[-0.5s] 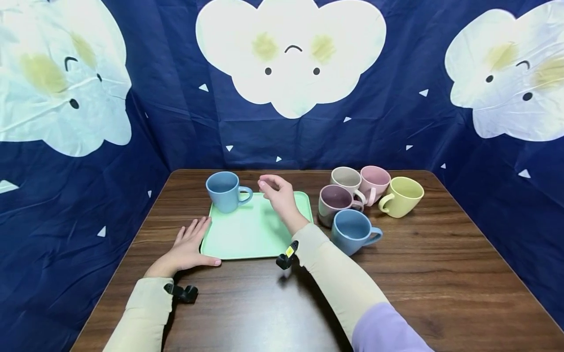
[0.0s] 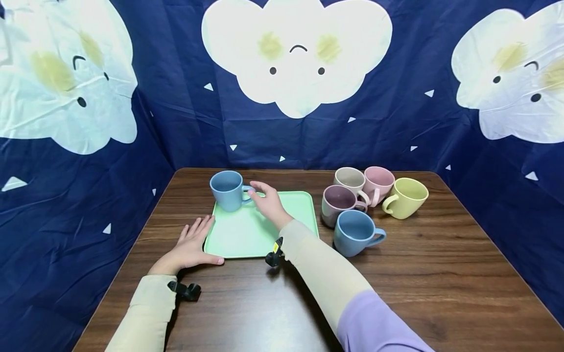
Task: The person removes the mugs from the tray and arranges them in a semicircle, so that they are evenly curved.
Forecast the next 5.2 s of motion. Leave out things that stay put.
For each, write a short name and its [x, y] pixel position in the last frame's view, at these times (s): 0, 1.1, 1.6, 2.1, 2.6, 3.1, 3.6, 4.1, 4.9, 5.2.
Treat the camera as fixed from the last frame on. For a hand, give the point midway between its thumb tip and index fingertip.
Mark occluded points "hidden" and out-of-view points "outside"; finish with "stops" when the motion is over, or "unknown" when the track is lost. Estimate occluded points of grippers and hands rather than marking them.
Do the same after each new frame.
blue mug: [227, 191] [233, 195] [245, 184] [267, 173] [292, 172] [326, 173] [369, 174] [394, 182] [414, 202] [415, 210]
right hand: [241, 186] [246, 193] [257, 183] [281, 170] [309, 167] [345, 168] [389, 171] [416, 182] [436, 205] [436, 212]

